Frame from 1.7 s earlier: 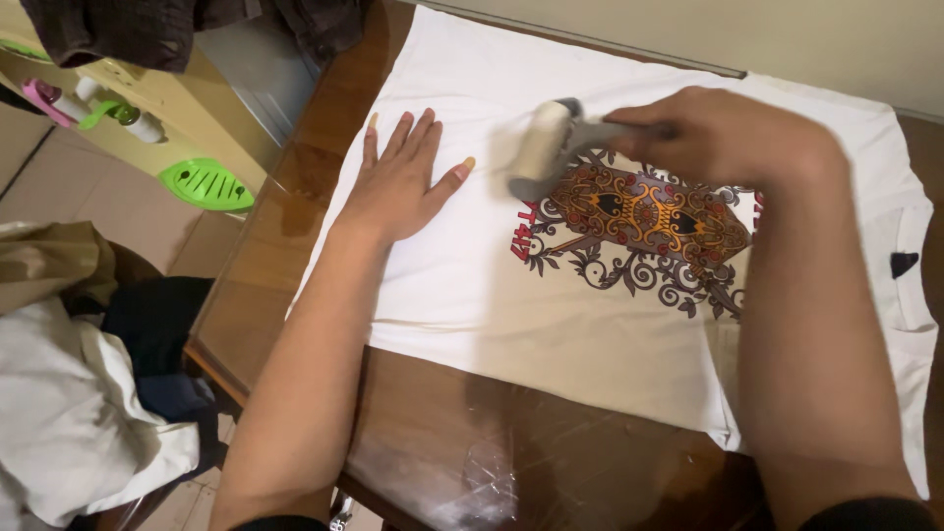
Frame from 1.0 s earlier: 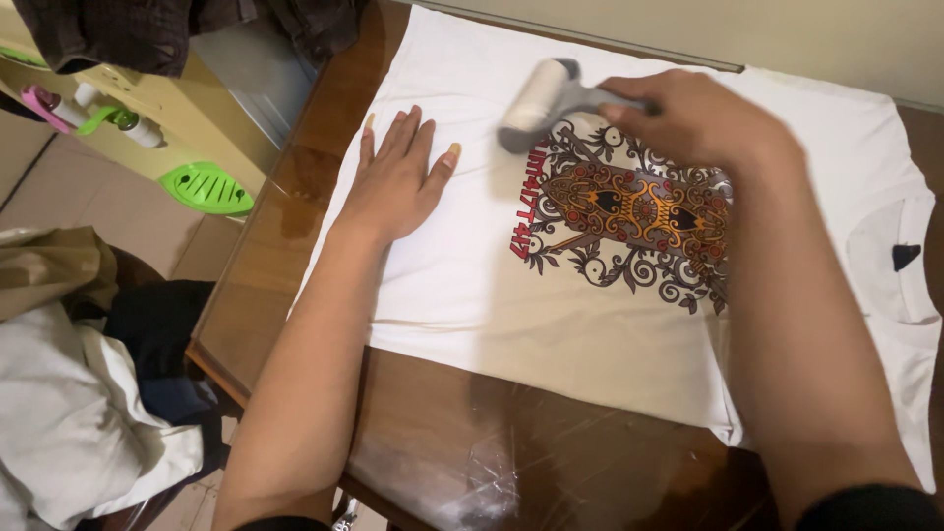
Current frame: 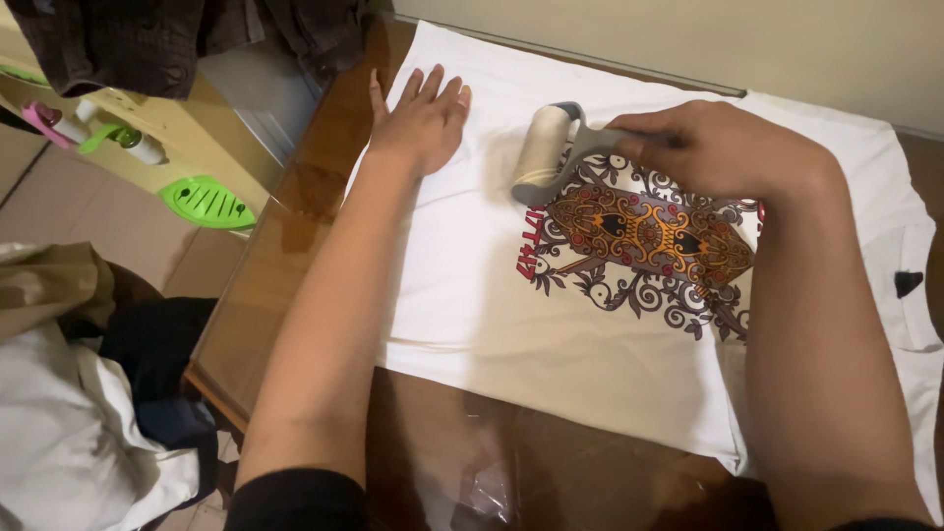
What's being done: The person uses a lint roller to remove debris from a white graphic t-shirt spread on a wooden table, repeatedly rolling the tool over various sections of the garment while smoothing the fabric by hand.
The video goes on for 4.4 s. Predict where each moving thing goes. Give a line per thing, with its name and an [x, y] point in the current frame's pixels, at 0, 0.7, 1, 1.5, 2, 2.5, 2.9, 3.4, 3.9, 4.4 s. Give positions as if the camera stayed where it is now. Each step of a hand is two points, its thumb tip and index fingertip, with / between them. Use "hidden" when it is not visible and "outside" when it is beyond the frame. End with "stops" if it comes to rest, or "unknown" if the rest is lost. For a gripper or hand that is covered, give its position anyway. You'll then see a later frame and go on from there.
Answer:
gray lint roller: [563, 148] [465, 108] [438, 96] [428, 93] [480, 63] [461, 46] [498, 66] [522, 71] [551, 64] [561, 69]
left hand: [461, 98]/[456, 80] [422, 169]/[394, 134] [423, 173]/[395, 174] [417, 171]/[400, 178] [457, 177]/[440, 136] [470, 179]/[444, 141] [470, 181]/[441, 140] [464, 177]/[437, 141] stops
right hand: [627, 156]/[609, 132] [499, 109]/[495, 89] [471, 90]/[470, 69] [477, 96]/[471, 83] [524, 68]/[525, 65] [497, 45]/[500, 32] [541, 64]/[546, 41] [570, 72]/[566, 49] [598, 76]/[596, 53] [612, 76]/[612, 51]

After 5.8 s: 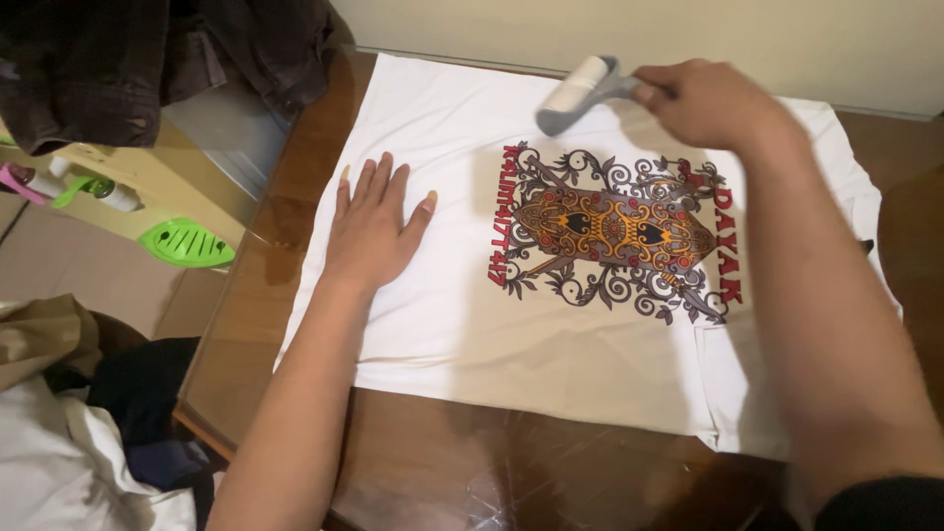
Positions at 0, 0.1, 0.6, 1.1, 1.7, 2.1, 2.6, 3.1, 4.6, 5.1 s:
gray lint roller: [592, 90] [621, 84] [629, 97] [640, 95] [726, 98] [714, 95] [727, 107] [830, 98] [874, 159] [905, 228]
left hand: [429, 201]/[400, 167] [430, 202]/[400, 167] [557, 191]/[512, 145] [620, 230]/[596, 182] [625, 237]/[616, 195] [627, 238]/[618, 194] [624, 238]/[615, 194] [624, 238]/[613, 195] [625, 240]/[616, 197] [672, 276]/[660, 235]
right hand: [634, 91]/[633, 79] [674, 93]/[669, 74] [677, 114]/[679, 95] [685, 107]/[689, 83] [785, 103]/[782, 87] [765, 108]/[770, 91] [772, 118]/[779, 99] [888, 121]/[888, 107] [942, 171]/outside outside

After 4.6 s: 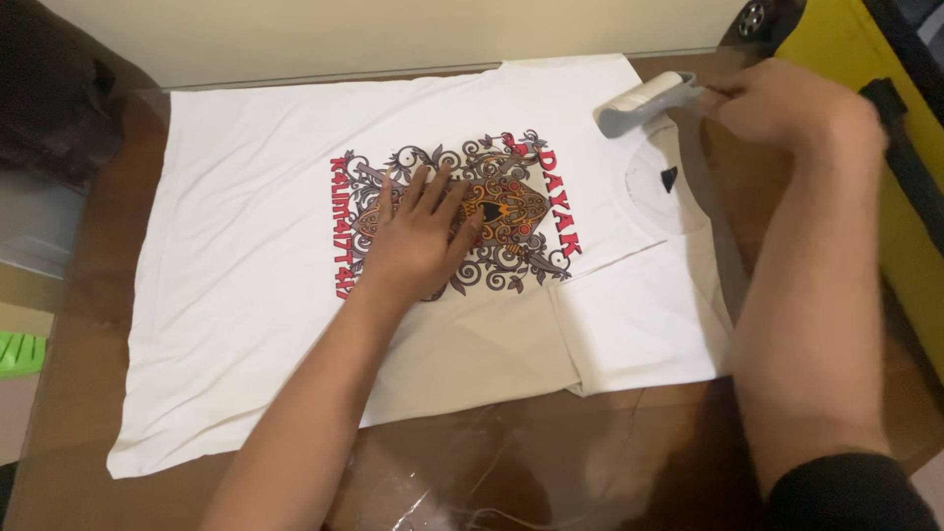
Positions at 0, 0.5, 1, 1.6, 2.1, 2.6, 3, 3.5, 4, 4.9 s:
gray lint roller: [656, 100] [684, 154] [710, 192] [694, 188] [734, 174] [726, 196] stops
left hand: [476, 221]/[461, 183] [518, 244]/[502, 209] [614, 386]/[611, 323] [614, 395]/[616, 353] [616, 376]/[613, 361] [624, 356]/[619, 349] [589, 386]/[595, 347] [196, 450]/[198, 420] [181, 442]/[174, 431] [181, 279]/[183, 271]
right hand: [707, 99]/[718, 85] [732, 169]/[741, 149] [767, 209]/[774, 216] [747, 196]/[753, 169] [770, 207]/[780, 184] [752, 254]/[795, 210] [664, 365]/[654, 343] [679, 358]/[654, 327] [678, 362]/[659, 344] [639, 226]/[639, 217]

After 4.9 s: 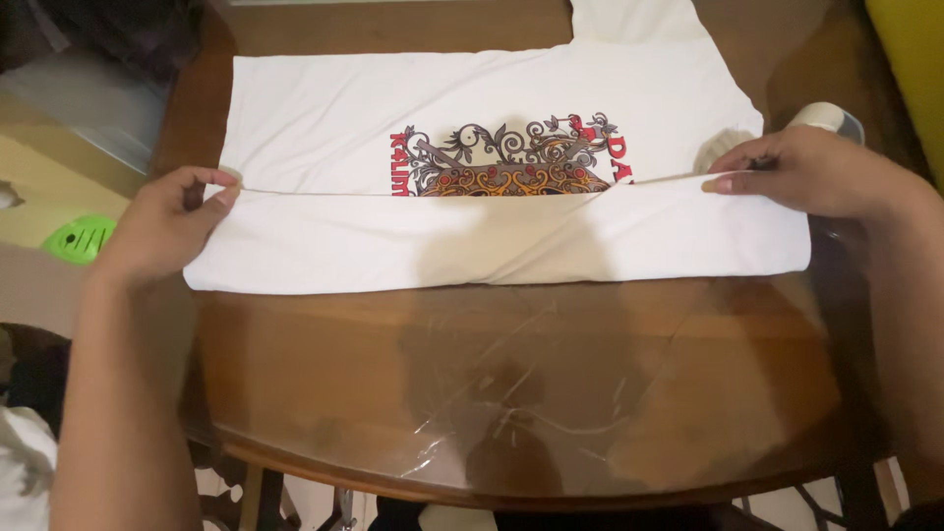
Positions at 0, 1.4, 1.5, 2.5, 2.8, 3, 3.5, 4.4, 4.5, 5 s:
gray lint roller: [832, 133] [832, 133] [832, 133] [881, 123] [872, 139] [872, 139] [872, 139] [820, 152] [806, 132] [709, 36]
white graphic t-shirt: [499, 165] [503, 172] [503, 172] [503, 172] [503, 172] [503, 172] [504, 189] [488, 234] stops
left hand: [238, 197]/[239, 189] [497, 244]/[455, 159] [551, 265]/[522, 182] [680, 294]/[692, 272] [482, 318]/[506, 292] [340, 315]/[369, 254] [241, 296]/[233, 286] [624, 208]/[617, 185] [661, 211]/[647, 159] [674, 199]/[658, 146]
right hand: [720, 189]/[719, 178] [669, 214]/[655, 153] [725, 192]/[715, 134] [842, 159]/[921, 112] [772, 345]/[734, 269] [790, 319]/[759, 270] [738, 307]/[735, 275] [866, 172]/[908, 159] [835, 151]/[873, 132] [718, 58]/[734, 70]

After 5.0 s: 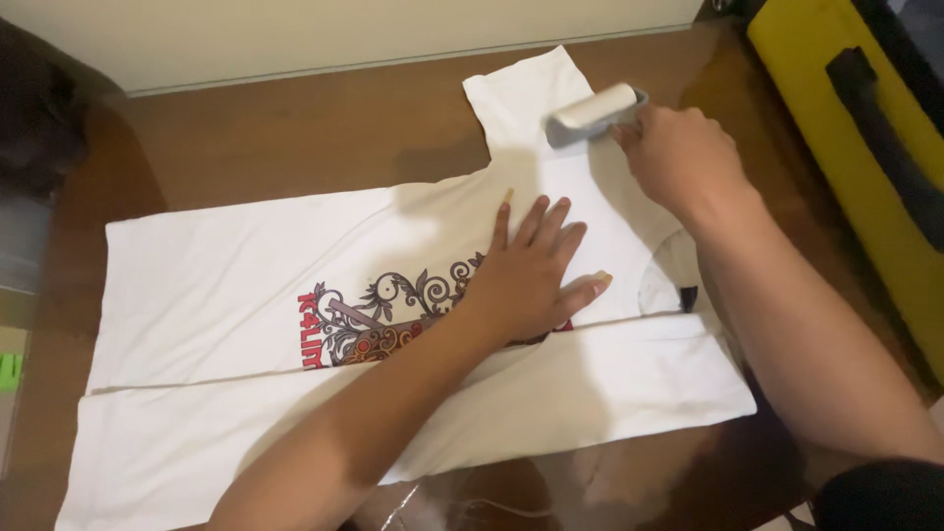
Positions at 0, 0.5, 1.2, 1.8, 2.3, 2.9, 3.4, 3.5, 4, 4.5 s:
gray lint roller: [605, 119] [582, 89] [594, 106] [577, 91] [561, 67] [561, 59] [564, 63] [565, 65] [525, 104] [512, 84]
left hand: [599, 285]/[576, 225] [595, 280]/[577, 224] [595, 280]/[577, 224] [592, 262]/[575, 229] stops
right hand: [619, 134]/[638, 139] [590, 109]/[617, 117] [611, 124]/[637, 125] [593, 94]/[616, 108] [573, 67]/[598, 56] [571, 76]/[599, 71] [577, 86]/[602, 86] [575, 75]/[601, 78] [539, 104]/[561, 104] [522, 99]/[554, 92]

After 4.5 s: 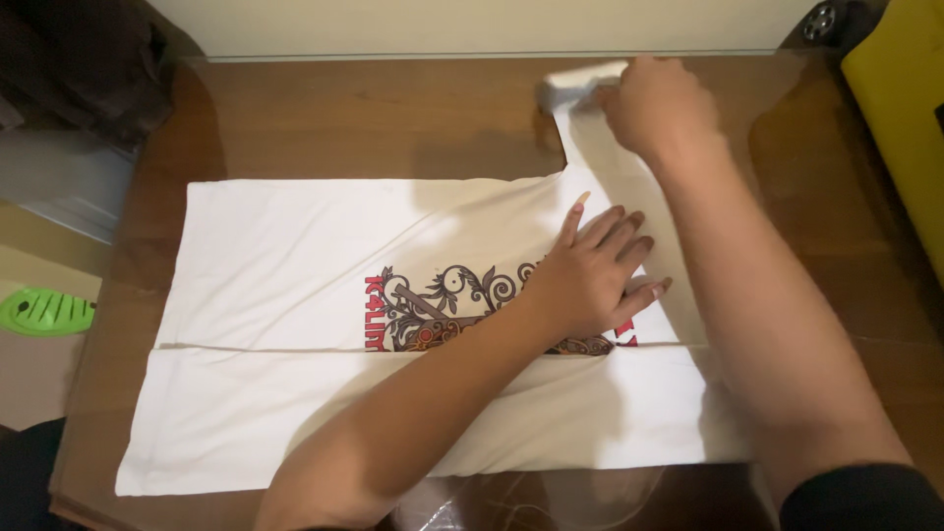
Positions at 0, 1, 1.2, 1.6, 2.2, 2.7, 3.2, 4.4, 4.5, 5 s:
gray lint roller: [593, 89] [609, 108] [617, 150] [619, 155] [618, 144] [751, 93] [750, 82] [759, 81] stops
white graphic t-shirt: [472, 322] [472, 322] [472, 322] [472, 322] [472, 322] [472, 322] [467, 311] [477, 293] [478, 296] [477, 312]
left hand: [656, 288]/[644, 240] [659, 289]/[646, 243] [657, 292]/[643, 245] [657, 291]/[644, 243] [655, 292]/[643, 245] [647, 271]/[636, 245] [586, 140]/[583, 114] [572, 219]/[591, 201] [575, 250]/[587, 236] [590, 223]/[570, 168]
right hand: [599, 105]/[632, 100] [627, 107]/[647, 104] [635, 146]/[649, 144] [641, 162]/[657, 167] [630, 149]/[657, 161] [759, 98]/[777, 97] [746, 97]/[769, 97] [698, 223]/[695, 197] [702, 257]/[686, 229] [648, 226]/[664, 158]

